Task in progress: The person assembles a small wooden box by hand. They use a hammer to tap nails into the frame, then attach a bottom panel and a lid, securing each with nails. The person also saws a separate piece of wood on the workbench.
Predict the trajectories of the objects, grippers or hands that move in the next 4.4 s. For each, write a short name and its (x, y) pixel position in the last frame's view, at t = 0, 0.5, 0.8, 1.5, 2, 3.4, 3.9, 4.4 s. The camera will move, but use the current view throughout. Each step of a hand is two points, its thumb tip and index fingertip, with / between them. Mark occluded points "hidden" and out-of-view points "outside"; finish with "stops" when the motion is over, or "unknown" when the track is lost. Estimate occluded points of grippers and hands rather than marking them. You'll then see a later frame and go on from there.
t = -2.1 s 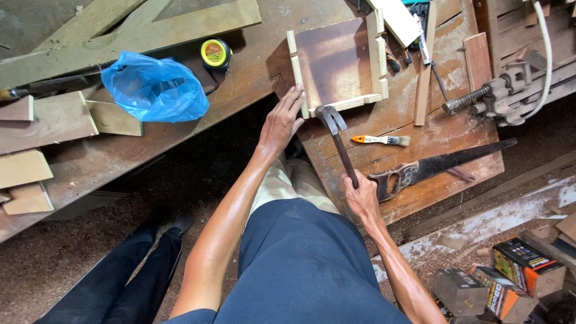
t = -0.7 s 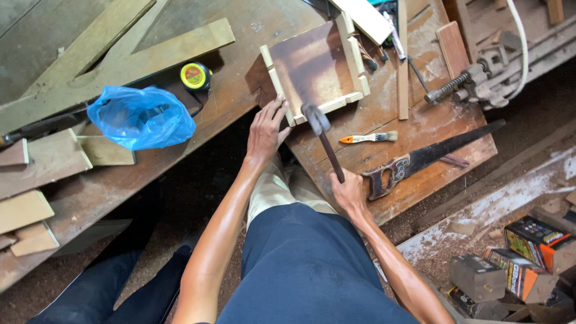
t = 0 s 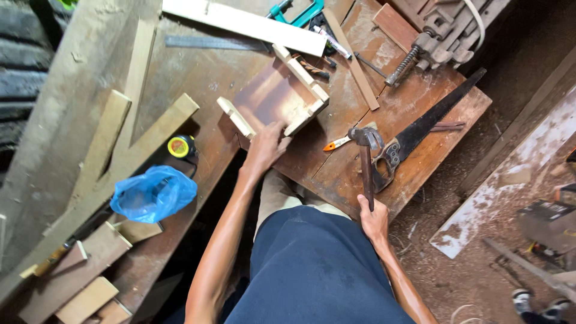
small wooden box: (273, 99) (282, 110) (278, 104) (286, 98) (281, 103) (282, 110) (279, 113) (287, 118)
claw hammer: (365, 164) (357, 156) (327, 152) (291, 162) (336, 124) (350, 178) (343, 161) (305, 188)
left hand: (288, 140)/(284, 128) (267, 115)/(268, 114) (256, 101)/(260, 107) (254, 97)/(266, 98) (269, 136)/(258, 113) (276, 150)/(282, 143) (272, 159)/(256, 141) (256, 166)/(254, 162)
right hand: (360, 196)/(364, 209) (354, 187)/(354, 201) (333, 188)/(338, 200) (307, 195)/(311, 200) (336, 168)/(336, 180) (348, 200)/(352, 208) (344, 190)/(346, 198) (317, 203)/(322, 206)

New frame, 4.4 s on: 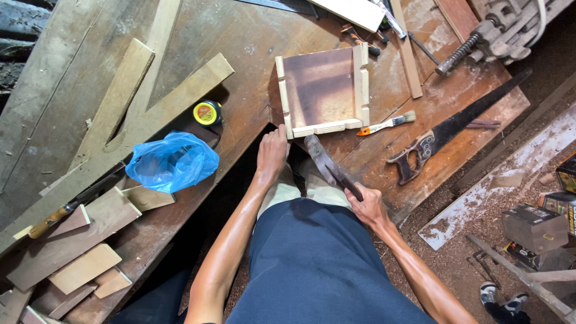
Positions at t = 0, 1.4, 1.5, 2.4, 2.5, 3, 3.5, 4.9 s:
claw hammer: (335, 171) (399, 108) stops
blue plastic bag: (172, 163) (172, 163) (172, 163) (172, 163) (172, 163) (175, 177) (189, 178) (190, 187)
left hand: (284, 140)/(283, 136) (299, 134)/(297, 130) (299, 134)/(296, 132) (228, 155)/(221, 149) (187, 173)/(179, 169) (188, 187)/(168, 181) (189, 184)/(183, 181) (300, 149)/(304, 139)
right hand: (346, 188)/(349, 191) (363, 139)/(370, 117) (360, 134)/(361, 117) (263, 157)/(261, 147) (217, 178)/(218, 171) (193, 169)/(183, 156) (196, 169)/(191, 167) (353, 145)/(348, 134)

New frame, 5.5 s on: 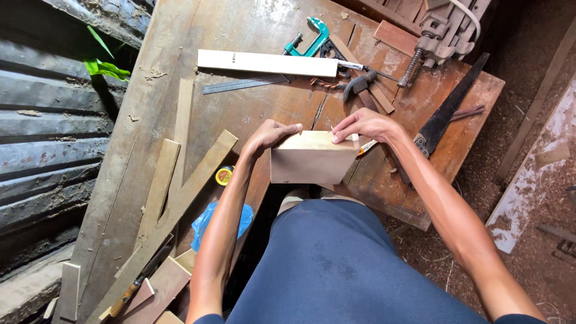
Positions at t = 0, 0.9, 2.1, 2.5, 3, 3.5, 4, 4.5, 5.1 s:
small wooden box: (313, 155) (311, 154) (313, 139) (315, 137) (309, 126) stops
small metal nail: hidden hidden hidden (290, 125) (288, 119) (292, 113) stops
small metal nail: hidden hidden (316, 150) (337, 105) (338, 111) (337, 118) (338, 118) (337, 119) hidden
left hand: (300, 126)/(294, 139) (273, 107)/(273, 110) (317, 163)/(314, 157) (289, 131)/(288, 126) (287, 122)/(286, 115) (289, 119)/(291, 110) stops
right hand: (337, 140)/(335, 134) (342, 123)/(342, 118) (320, 159)/(319, 153) (330, 122)/(337, 109) (327, 124)/(336, 115) (328, 128)/(336, 122) (328, 128)/(336, 121) (327, 132)/(336, 121) (329, 114)/(330, 111)

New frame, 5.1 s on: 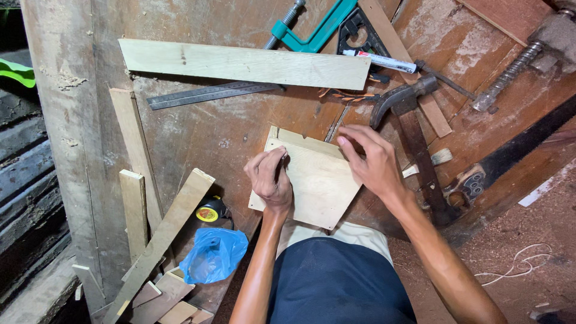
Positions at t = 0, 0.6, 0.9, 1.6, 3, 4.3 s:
small wooden box: (311, 180) (312, 179) (312, 180) (303, 192) (301, 199) (302, 186)
claw hammer: (416, 144) (416, 144) (421, 135) (412, 154) (364, 153) (363, 153)
small metal nail: (285, 151) (283, 154) (281, 157) (264, 206) (254, 225) hidden
left hand: (280, 158)/(283, 151) (282, 157)/(283, 149) (282, 157)/(283, 150) (282, 160)/(279, 150) (285, 162)/(283, 150) (292, 136)/(284, 117)
right hand: (342, 142)/(343, 130) (395, 158)/(395, 149) (429, 171)/(450, 156) (402, 207)/(411, 216) (374, 198)/(393, 208) (373, 202)/(392, 209)

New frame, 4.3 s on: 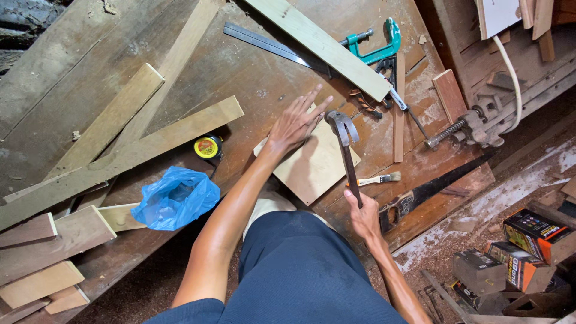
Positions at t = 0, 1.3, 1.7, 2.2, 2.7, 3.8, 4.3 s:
small wooden box: (309, 155) (309, 153) (308, 154) (303, 136) (299, 134) (297, 138) (296, 138)
claw hammer: (348, 160) (350, 154) (351, 161) (359, 160) (369, 160) (374, 165) (362, 157)
left hand: (321, 117)/(331, 97) (321, 115)/(332, 95) (320, 131)/(291, 102) (323, 108)/(308, 89) (315, 103)/(300, 95) (318, 109)/(302, 100) (317, 107)/(301, 99)
right hand: (347, 194)/(353, 210) (347, 187)/(353, 204) (348, 192)/(352, 210) (353, 194)/(354, 212) (360, 193)/(360, 212) (358, 192)/(357, 208) (351, 193)/(351, 206)

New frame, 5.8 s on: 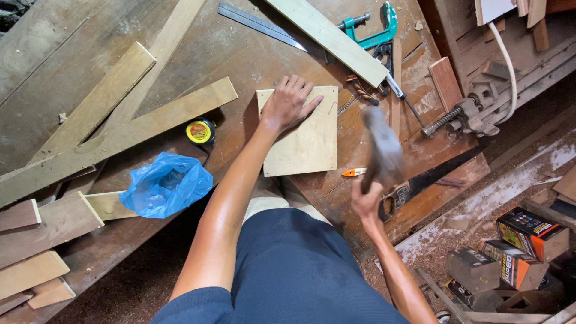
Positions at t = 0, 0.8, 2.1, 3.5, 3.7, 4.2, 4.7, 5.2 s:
small wooden box: (299, 131) (298, 130) (295, 134) (279, 106) (280, 109) (301, 108) stops
claw hammer: (376, 157) (357, 141) (384, 163) (362, 175) stops
small metal nail: hidden hidden hidden hidden hidden (326, 148) (320, 154) (311, 137)
left hand: (321, 99)/(305, 92) (320, 100)/(306, 93) (315, 100)/(307, 85) (253, 118)/(238, 121) (252, 123)/(236, 128) (291, 146)/(288, 139) (307, 163)/(317, 151) (310, 139)/(308, 136)
right hand: (360, 178)/(359, 189) (354, 177)/(357, 190) (364, 198)/(362, 208) (344, 152)/(346, 154) (335, 116)/(342, 118) (327, 148)/(329, 145) (324, 159)/(326, 154) (353, 181)/(352, 178)

